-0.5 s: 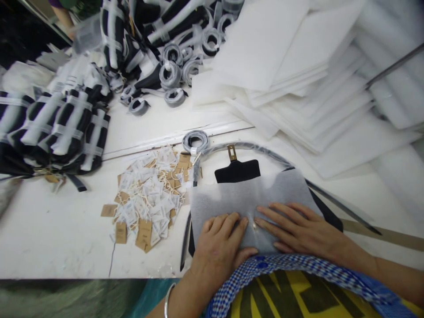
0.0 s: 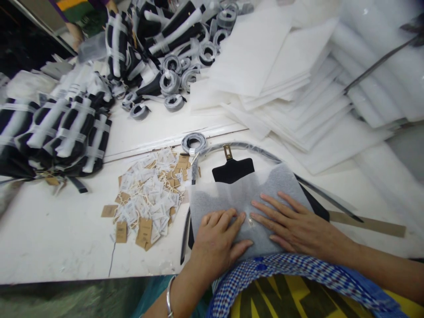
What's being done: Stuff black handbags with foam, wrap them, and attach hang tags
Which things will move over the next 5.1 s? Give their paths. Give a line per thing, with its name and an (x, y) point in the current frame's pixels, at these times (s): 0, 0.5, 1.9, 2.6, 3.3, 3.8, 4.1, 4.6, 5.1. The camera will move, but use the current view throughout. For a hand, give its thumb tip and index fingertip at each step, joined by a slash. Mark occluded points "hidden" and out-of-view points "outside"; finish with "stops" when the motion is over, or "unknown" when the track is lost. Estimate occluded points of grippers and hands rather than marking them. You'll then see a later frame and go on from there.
black handbag with gold clasp: (235, 174) (235, 174) (235, 174) (236, 182) (238, 183) (236, 182) (237, 184) (237, 180) (236, 180)
white foam wrapping sheet: (246, 205) (246, 209) (241, 196) (243, 201) (244, 204) (242, 202) (244, 206) (245, 203) (249, 213)
left hand: (251, 243)/(245, 215) (249, 247)/(252, 222) (226, 203)/(223, 188) (224, 203)/(222, 196) (225, 197)/(222, 193) (222, 192)/(219, 185) (225, 189)/(222, 181) (227, 193)/(233, 188) (248, 242)/(246, 205)
right hand: (271, 231)/(252, 216) (269, 237)/(251, 220) (268, 198)/(255, 181) (272, 185)/(260, 181) (264, 181)/(260, 187) (260, 180)/(252, 175) (266, 183)/(247, 179) (261, 188)/(249, 184) (258, 214)/(246, 186)

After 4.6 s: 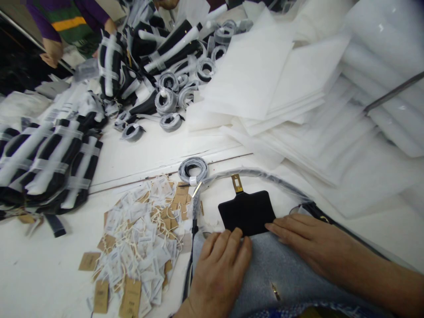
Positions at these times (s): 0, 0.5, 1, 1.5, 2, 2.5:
black handbag with gold clasp: (250, 223) (250, 226) (252, 227) (261, 254) (260, 248) (263, 259)
white foam wrapping sheet: (268, 269) (274, 281) (301, 296) outside outside (252, 307)
left hand: (242, 253)/(247, 239) outside/(268, 269) outside/(270, 272) outside/(271, 279) outside/(266, 278) outside
right hand: (287, 242)/(267, 232) (285, 281)/(264, 236) (250, 210)/(240, 188) (303, 308)/(268, 290) (283, 308)/(264, 283) (284, 303)/(266, 288)

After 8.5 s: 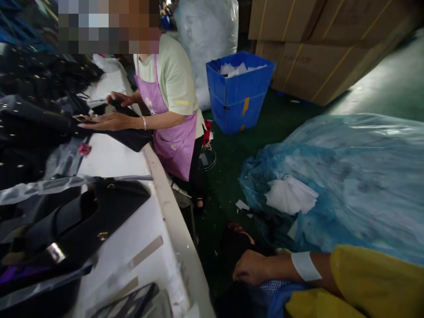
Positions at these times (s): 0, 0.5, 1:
right hand: (239, 280)/(234, 284) (280, 220)/(281, 225) (334, 248)/(328, 252)

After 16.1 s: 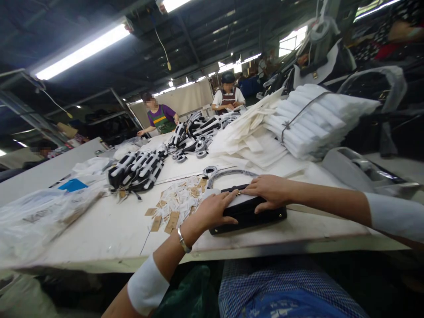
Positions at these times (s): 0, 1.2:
black handbag with gold clasp: (246, 210) (237, 194)
white foam wrapping sheet: (237, 197) (236, 209)
left hand: (236, 223)/(238, 191) (234, 236)/(240, 215)
right hand: (256, 211)/(240, 193) (263, 238)/(246, 212)

